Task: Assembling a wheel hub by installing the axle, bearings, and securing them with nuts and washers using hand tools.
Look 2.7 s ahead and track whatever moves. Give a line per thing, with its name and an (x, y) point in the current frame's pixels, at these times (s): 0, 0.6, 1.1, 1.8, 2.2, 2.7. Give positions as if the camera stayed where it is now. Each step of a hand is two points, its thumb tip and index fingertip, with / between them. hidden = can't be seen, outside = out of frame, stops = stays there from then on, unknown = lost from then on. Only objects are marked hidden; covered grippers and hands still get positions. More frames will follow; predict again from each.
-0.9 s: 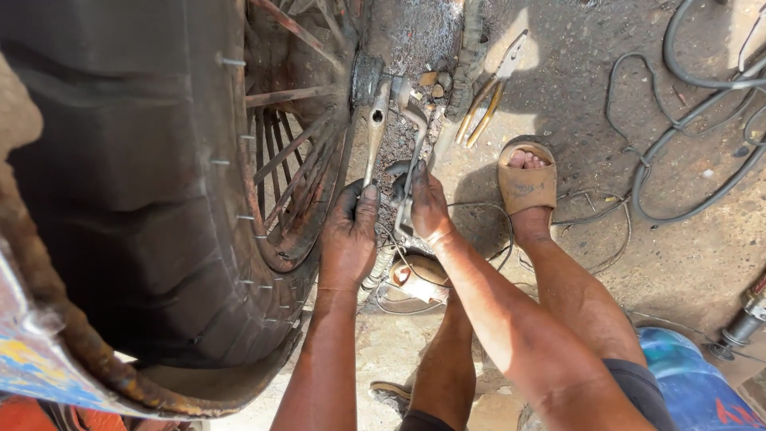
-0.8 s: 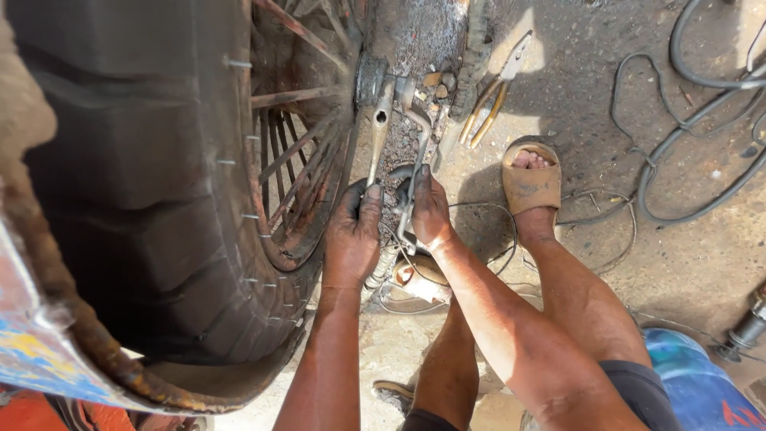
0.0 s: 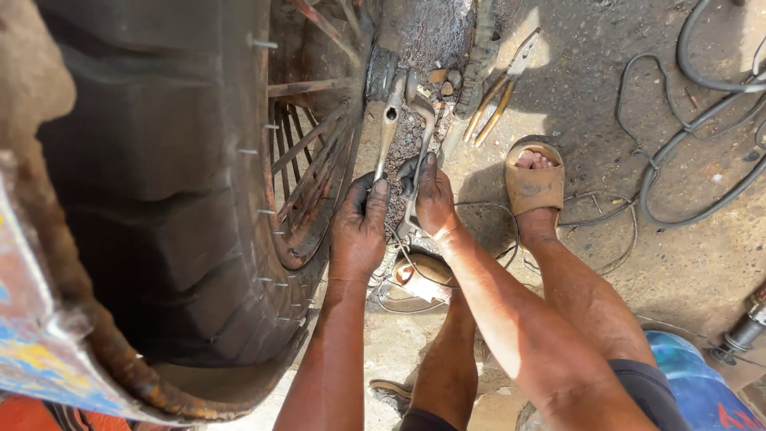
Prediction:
long offset ring wrench: (421, 158) (412, 185) (413, 215) (527, 44) outside hidden
left hand: (382, 184)/(383, 178) (380, 175)/(384, 179) (397, 178)/(403, 186) (377, 181)/(384, 182) (378, 186)/(383, 183) (381, 200)/(390, 201)
right hand: (431, 156)/(396, 177) (435, 185)/(400, 214) (433, 196)/(394, 212) (446, 77)/(430, 44) outside unknown

